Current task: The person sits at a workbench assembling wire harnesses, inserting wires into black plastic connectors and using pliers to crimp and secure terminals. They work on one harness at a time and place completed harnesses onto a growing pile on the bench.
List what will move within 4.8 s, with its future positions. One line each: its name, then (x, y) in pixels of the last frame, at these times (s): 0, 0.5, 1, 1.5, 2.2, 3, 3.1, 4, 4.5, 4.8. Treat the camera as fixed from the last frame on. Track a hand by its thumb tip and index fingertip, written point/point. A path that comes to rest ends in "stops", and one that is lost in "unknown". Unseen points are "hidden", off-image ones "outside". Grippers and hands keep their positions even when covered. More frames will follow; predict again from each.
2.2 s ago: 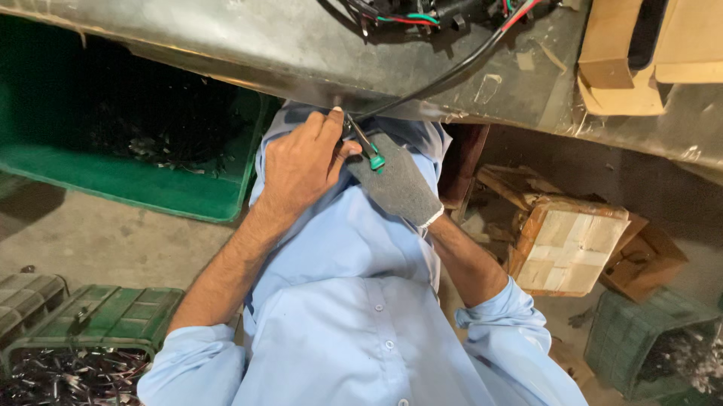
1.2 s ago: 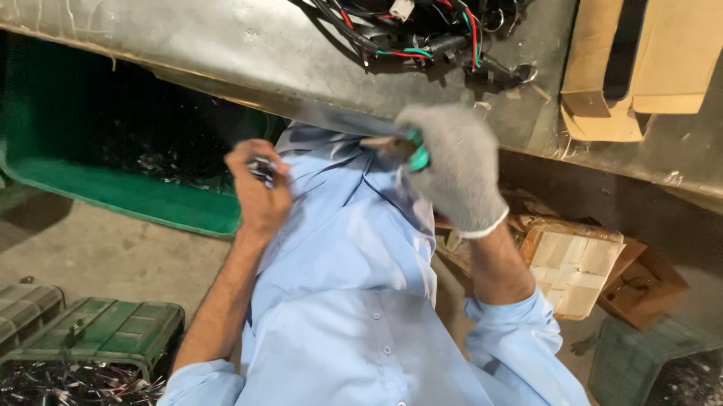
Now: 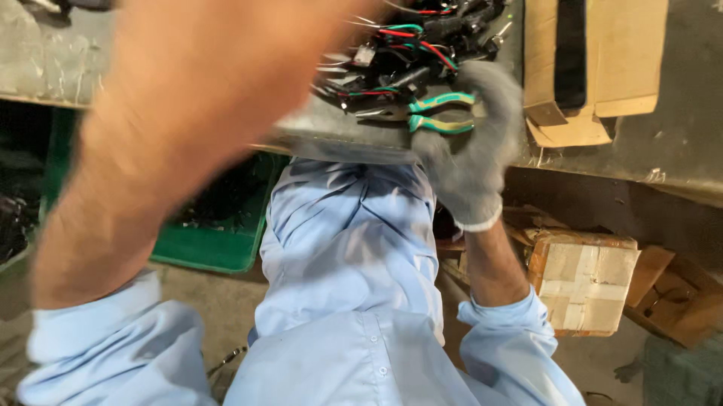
green-handled needle-nose pliers: (420, 114) (420, 114) (420, 114) (420, 114) (420, 114) (420, 114) (420, 114) (383, 195) (386, 209) (381, 209)
black wire harness with connector: hidden (365, 157) (383, 200) (422, 135) (439, 164) (438, 150) (415, 135) (424, 165) (411, 144) (410, 145)
left hand: (318, 23)/(313, 24) (342, 175)/(336, 146) (357, 185)/(333, 175) (377, 220)/(375, 195) (365, 214)/(369, 195) (370, 208)/(371, 188) (351, 185)/(354, 163) (359, 212)/(351, 193) (362, 201)/(346, 176) (362, 199)/(346, 172)
right hand: (424, 125)/(474, 75) (410, 191)/(403, 177) (388, 214)/(380, 189) (388, 177)/(378, 181) (370, 215)/(381, 195) (380, 193)/(377, 185) (388, 194)/(391, 169) (373, 201)/(376, 182) (371, 218)/(381, 202) (364, 215)/(377, 203)

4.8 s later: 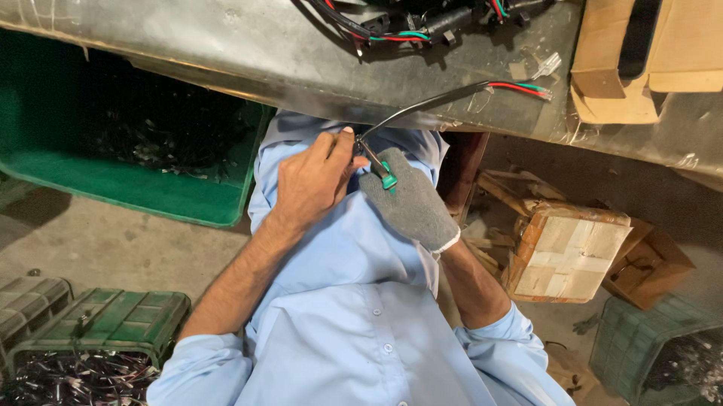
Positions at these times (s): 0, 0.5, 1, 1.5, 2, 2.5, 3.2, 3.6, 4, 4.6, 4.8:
green-handled needle-nose pliers: (385, 175) (375, 158) (393, 163) (389, 165) (442, 78) (449, 78) stops
black wire harness with connector: (425, 104) (418, 107) (452, 122) (332, 99) hidden hidden hidden hidden hidden hidden hidden
black wire harness with connector: hidden hidden hidden hidden hidden outside (506, 88) (387, 133) (384, 173) (363, 160) (412, 114)
left hand: (365, 163)/(349, 130) (358, 151)/(345, 116) (363, 162)/(358, 138) (308, 150)/(284, 132) (282, 47)/(271, 25) outside (382, 140)/(400, 116) (370, 168)/(368, 110) (369, 183)/(353, 153) (269, 113)/(238, 106) (313, 150)/(261, 59)
right hand: (365, 180)/(379, 166) (357, 163)/(372, 149) (375, 172)/(379, 154) (381, 176)/(382, 144) (402, 89)/(440, 51) (517, 68)/(566, 16) (505, 110)/(475, 103) (418, 156)/(409, 143) (391, 188)/(392, 168) (372, 174)/(369, 152) (393, 146)/(386, 140)

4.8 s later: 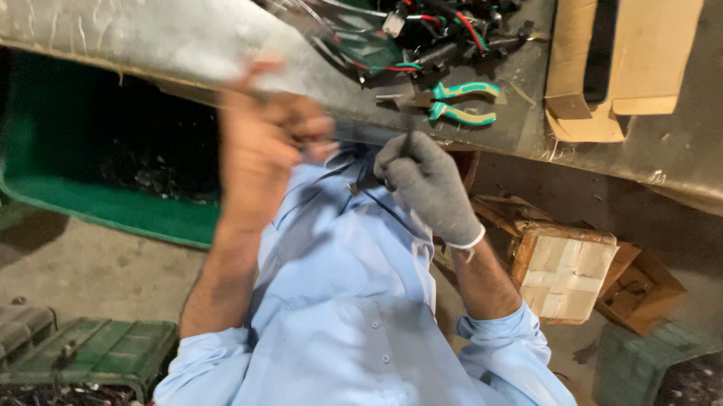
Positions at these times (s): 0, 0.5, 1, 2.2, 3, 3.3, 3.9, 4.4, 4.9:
green-handled needle-nose pliers: (439, 101) (439, 101) (439, 101) (419, 185) (382, 187) (378, 195) (369, 186) stops
black wire harness with connector: (407, 135) (464, 161) (458, 152) (430, 117) (410, 123) (404, 115) (411, 119) (433, 129) (412, 117)
left hand: (320, 162)/(276, 84) (372, 190)/(365, 174) (374, 194)/(376, 175) (367, 188)/(352, 150) (360, 188)/(342, 161) (359, 186)/(337, 157) (349, 172)/(338, 145) (351, 182)/(347, 164) (361, 180)/(342, 157)
right hand: (390, 164)/(383, 159) (385, 184)/(384, 162) (381, 190)/(389, 177) (390, 178)/(399, 173) (367, 198)/(378, 183) (363, 209)/(373, 189) (356, 195)/(371, 179) (363, 193)/(364, 173) (357, 192)/(361, 168)

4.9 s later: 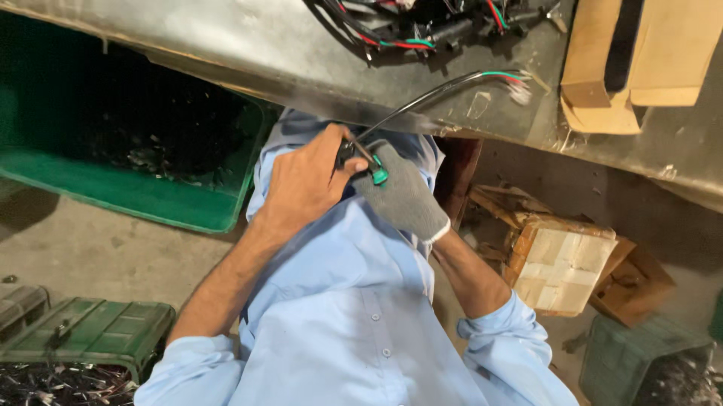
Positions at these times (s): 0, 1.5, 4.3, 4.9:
green-handled needle-nose pliers: (376, 170) (452, 88) stops
black wire harness with connector: hidden (385, 194) hidden (548, 85)
black wire harness with connector: hidden (410, 38) outside hidden
left hand: (362, 165)/(343, 141) (333, 219)/(311, 163) outside (553, 110)/outside
right hand: (357, 178)/(362, 153) (405, 219)/(407, 194) unknown

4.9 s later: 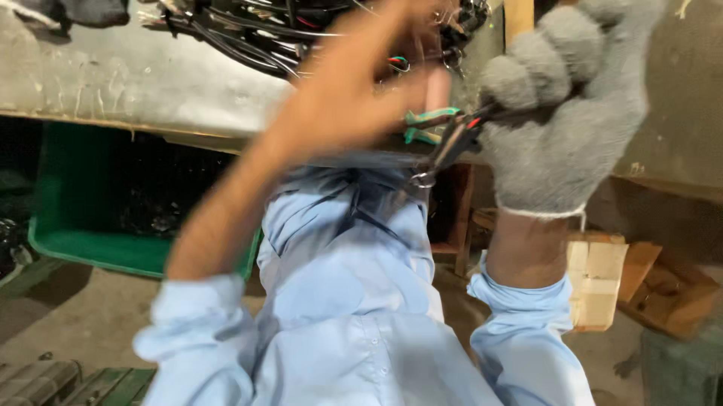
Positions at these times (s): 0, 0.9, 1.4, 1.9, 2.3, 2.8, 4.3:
green-handled needle-nose pliers: (416, 126) (416, 126) (426, 172) (427, 177) (433, 184) (423, 193) (457, 84)
black wire harness with connector: (486, 114) (429, 236) (430, 246) (437, 244) (442, 244) (445, 238) (405, 201)
left hand: (471, 135)/(480, 18) (348, 207)/(371, 191) (353, 213)/(369, 207) (359, 215)/(370, 211) (364, 215)/(376, 204) (373, 216)/(381, 199) (363, 204)/(363, 175)
right hand: (681, 51)/(592, 62) (395, 174)/(430, 113) (432, 181)/(423, 150) (435, 179)/(422, 150) (445, 192)/(431, 163) (411, 208)/(416, 183) (383, 215)/(394, 190)

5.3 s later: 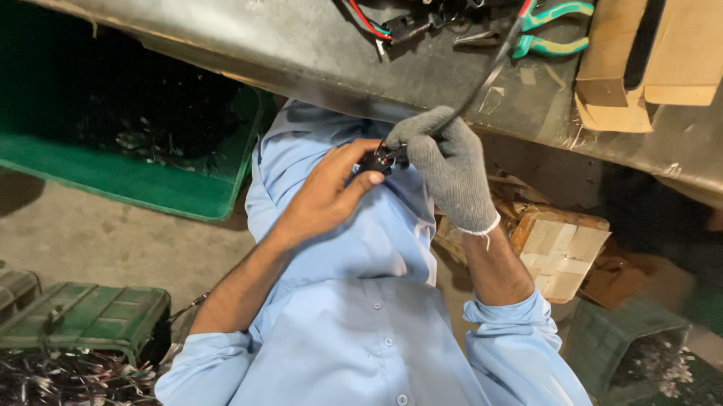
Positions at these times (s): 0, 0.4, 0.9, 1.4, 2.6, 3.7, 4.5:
green-handled needle-nose pliers: (526, 34) (526, 34) (526, 34) (526, 34) (405, 169) (390, 181) (386, 169)
black wire harness with connector: (463, 108) (492, 118) (469, 113) (470, 105) (451, 116) (435, 101) (441, 106)
left hand: (381, 181)/(381, 146) (375, 176)/(382, 152) (379, 174)/(383, 152) (377, 157)/(380, 136) (375, 184)/(366, 152) (368, 168)/(352, 138) (360, 150)/(360, 130)
right hand: (414, 142)/(410, 139) (396, 172)/(407, 150) (390, 169)/(398, 157) (406, 149)/(418, 130) (382, 167)/(384, 158) (371, 187)/(386, 178) (369, 178)/(387, 164)

